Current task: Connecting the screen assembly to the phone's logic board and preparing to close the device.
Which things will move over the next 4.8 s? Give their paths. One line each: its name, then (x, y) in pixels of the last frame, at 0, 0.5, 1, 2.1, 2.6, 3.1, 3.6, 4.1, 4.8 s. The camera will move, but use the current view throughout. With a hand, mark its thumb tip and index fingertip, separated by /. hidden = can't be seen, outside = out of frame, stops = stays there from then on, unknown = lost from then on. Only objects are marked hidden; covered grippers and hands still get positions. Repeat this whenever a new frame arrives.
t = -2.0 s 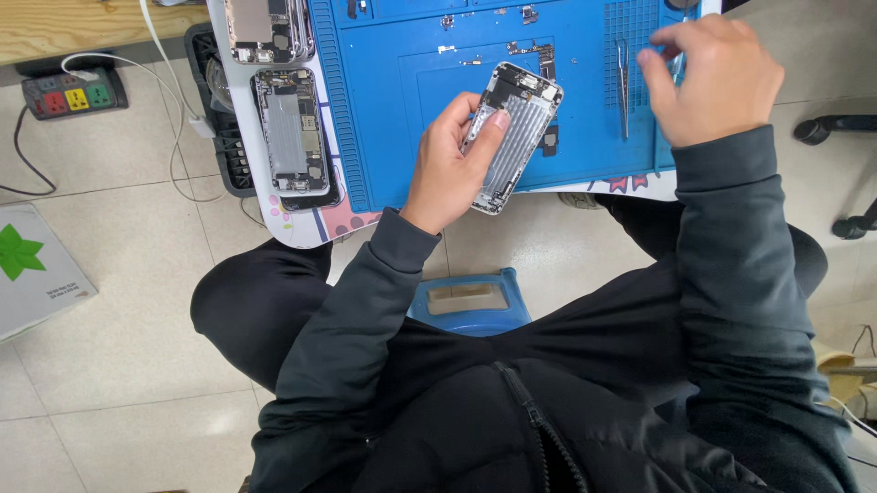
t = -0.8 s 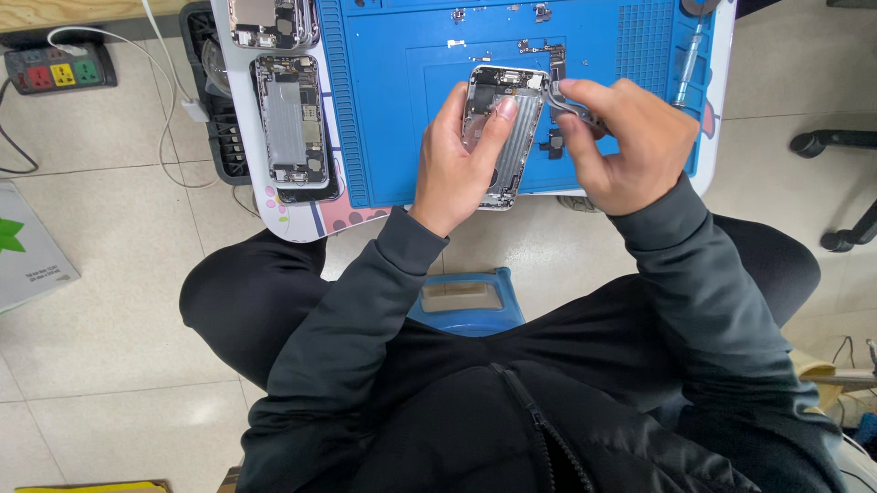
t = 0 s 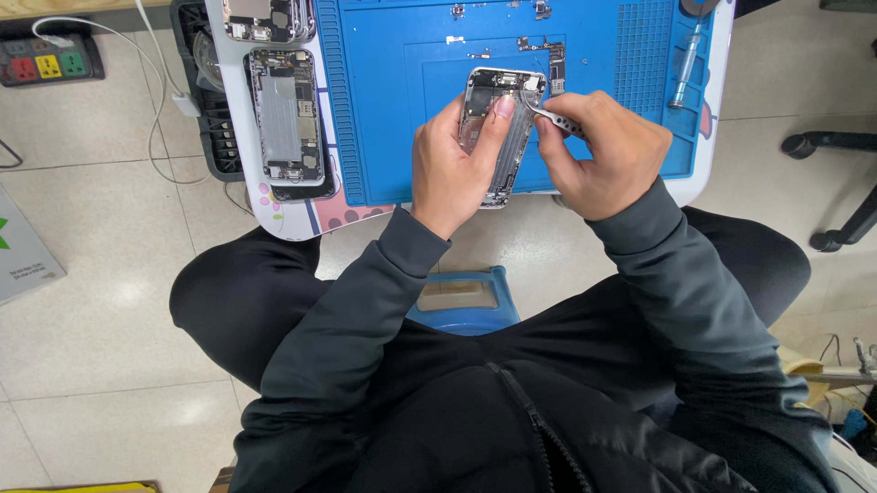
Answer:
silver phone rear housing: (499, 137) (500, 137) (501, 135) (501, 146) (500, 142) (475, 129) (460, 90) (476, 92) (472, 96)
curved metal tweezers: (563, 123) (565, 123) (561, 118) hidden hidden (573, 61) (595, 40) (580, 52) (558, 57)
small metal phone component: (534, 84) (534, 84) (534, 84) hidden hidden (555, 46) (577, 31) (560, 39) (540, 41)
left hand: (510, 105)/(512, 114) (506, 105)/(511, 116) (503, 107)/(509, 108) (501, 124)/(501, 110) (500, 114)/(501, 110) (485, 105)/(464, 75) (481, 77)/(499, 35) (493, 87)/(511, 45) (501, 69)/(503, 51)
right hand: (543, 115)/(547, 106) (539, 115)/(548, 105) (541, 114)/(550, 102) (540, 95)/(521, 81) (544, 95)/(517, 81) (574, 77)/(565, 42) (596, 62)/(587, 21) (582, 69)/(571, 30) (556, 70)/(550, 34)

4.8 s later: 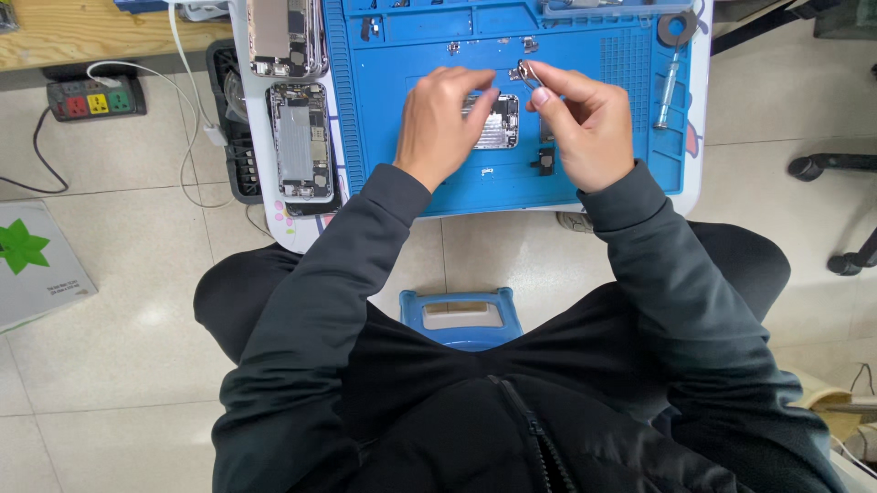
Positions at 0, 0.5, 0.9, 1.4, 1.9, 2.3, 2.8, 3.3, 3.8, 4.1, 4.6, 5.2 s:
curved metal tweezers: (540, 84) (537, 98) (535, 109) (533, 125) (508, 117) (496, 114) (487, 113) (515, 91) (410, 17) (407, 13) (422, 16) (531, 86)
small metal phone component: (522, 70) (468, 99) (469, 101) (476, 106) (484, 110) (477, 108) (473, 108) (479, 116) (455, 97) (470, 101) (494, 98) (479, 83)
left hand: (491, 96)/(493, 81) (458, 103)/(480, 89) (464, 105)/(474, 85) (479, 115)/(482, 89) (486, 120)/(488, 95) (482, 118)/(482, 95) (479, 118)/(476, 94) (484, 121)/(485, 98) (468, 105)/(476, 79) (483, 111)/(489, 83) (504, 112)/(508, 79) (488, 94)/(487, 66)
right hand: (538, 95)/(532, 64) (499, 109)/(475, 101) (502, 133)/(474, 110) (517, 123)/(517, 109) (511, 117)/(509, 106) (503, 120)/(503, 110) (497, 118)/(494, 108) (515, 98)/(513, 81) (419, 15)/(423, 13) (415, 9)/(420, 12) (419, 16)/(422, 6) (538, 88)/(537, 78)

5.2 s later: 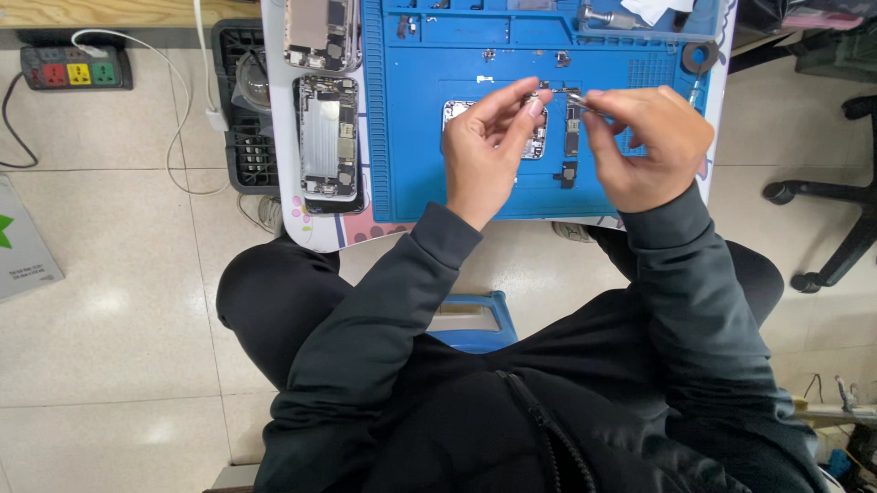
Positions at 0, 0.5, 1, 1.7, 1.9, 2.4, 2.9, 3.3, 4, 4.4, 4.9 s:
curved metal tweezers: (584, 104) (564, 115) (558, 116) (557, 114) (574, 89) (517, 50) (471, 19) (517, 21) (503, 27) stops
small metal phone component: (534, 97) (541, 108) (538, 111) (537, 112) (539, 120) (556, 128) (542, 124) (548, 124) stops
left hand: (540, 108)/(538, 79) (544, 118)/(543, 91) (541, 121)/(540, 95) (541, 124)/(538, 94) (544, 129)/(536, 94) (557, 142)/(559, 117) (545, 134)/(547, 107) (551, 132)/(553, 110) (556, 135)/(559, 114) stops
right hand: (590, 106)/(591, 97) (571, 119)/(575, 111) (566, 118)/(569, 113) (566, 114)/(569, 110) (577, 91)/(578, 84) unknown

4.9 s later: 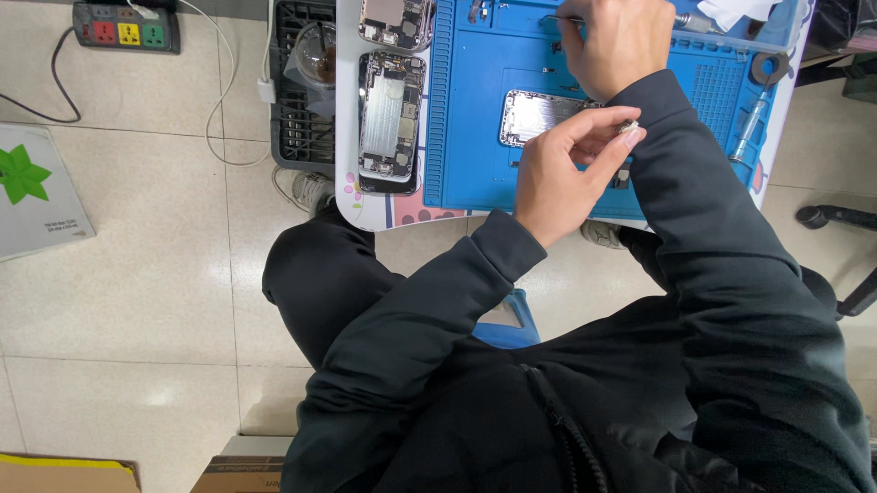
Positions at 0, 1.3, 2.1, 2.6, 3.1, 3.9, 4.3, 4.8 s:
curved metal tweezers: (570, 19) (685, 61) (689, 130) (679, 135) (641, 145) (651, 152) (656, 156) hidden
small metal phone component: (629, 126) (612, 101) (629, 113) (627, 119) (632, 142) (594, 142) (605, 142) (613, 131)
left hand: (635, 138)/(638, 117) (618, 113)/(617, 94) (633, 123)/(639, 100) (633, 128)/(639, 102) (640, 148)/(634, 160) (599, 145)/(599, 143) (610, 146)/(607, 144) (611, 133)/(612, 134)
right hand: (566, 9)/(573, 22) (682, 61)/(680, 54) (664, 121)/(659, 111) (653, 129)/(647, 118) (636, 151)/(644, 142) (605, 147)/(613, 149) (619, 142)/(607, 153) (617, 130)/(606, 141)

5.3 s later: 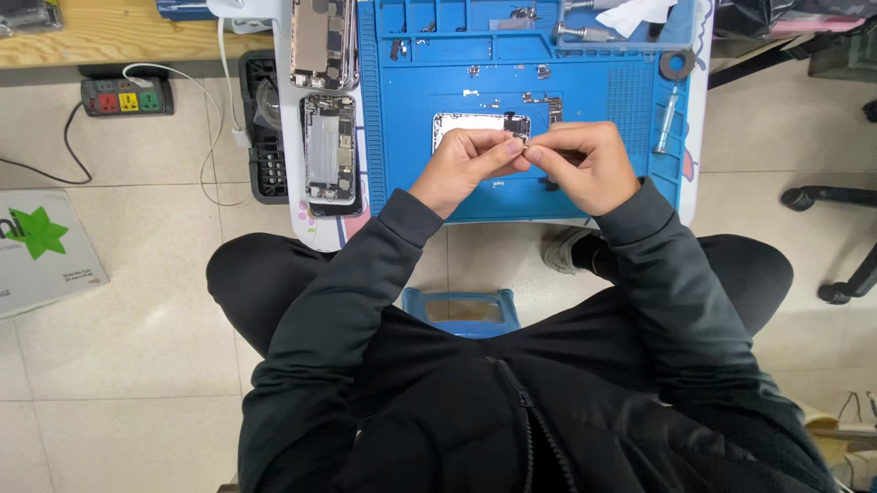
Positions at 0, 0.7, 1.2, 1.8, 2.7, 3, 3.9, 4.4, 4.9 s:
curved metal tweezers: hidden hidden hidden hidden hidden hidden (558, 115) (529, 124) (527, 127)
small metal phone component: (523, 142) (512, 161) (520, 129) (522, 130) (524, 133) (522, 134) (515, 121) (506, 116) (509, 123)
left hand: (521, 146)/(531, 145) (512, 163)/(518, 159) (517, 132)/(524, 127) (513, 128)/(520, 124) (513, 131)/(523, 129) (512, 131)/(521, 126) (510, 126)/(527, 117) (500, 126)/(510, 108) (505, 131)/(512, 115)
right hand: (528, 148)/(517, 156) (517, 162)/(503, 167) (529, 131)/(523, 129) (529, 140)/(512, 130) (528, 142)/(513, 131) (524, 139)/(511, 130) (557, 121)/(539, 105) (534, 129)/(524, 101) (526, 133)/(524, 107)

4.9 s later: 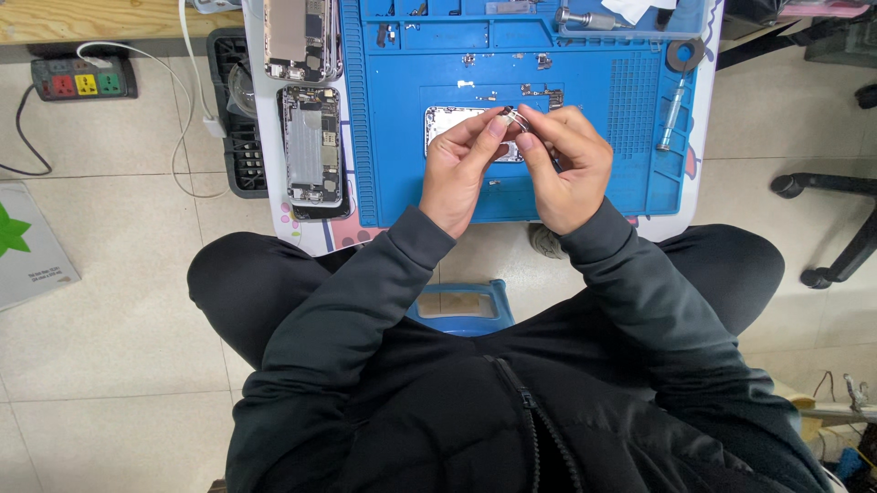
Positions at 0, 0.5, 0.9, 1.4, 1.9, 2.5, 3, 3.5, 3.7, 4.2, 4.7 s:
curved metal tweezers: (526, 126) (527, 127) (529, 125) (567, 98) (591, 94) (588, 96) (589, 98) (585, 99) (588, 95) (628, 84) (606, 93)
small metal phone component: (506, 118) (506, 118) (505, 117) (442, 39) (417, 38) (421, 40) hidden hidden hidden (412, 41) (412, 41)
left hand: (501, 128)/(509, 109) (500, 128)/(508, 109) (499, 127)/(508, 107) (438, 52)/(440, 45) (412, 38)/(414, 38) (414, 37)/(413, 33) (413, 41)/(417, 44) (410, 45)/(410, 55) (407, 43)/(409, 47) (474, 97)/(441, 114) (484, 157)/(494, 104)
right hand: (526, 132)/(523, 104) (529, 133)/(526, 107) (531, 130)/(524, 109) (569, 111)/(562, 82) (593, 106)/(588, 79) (587, 107)/(584, 81) (587, 108)/(585, 82) (585, 108)/(580, 82) (588, 104)/(585, 79) (627, 93)/(628, 80) (605, 101)/(606, 85)

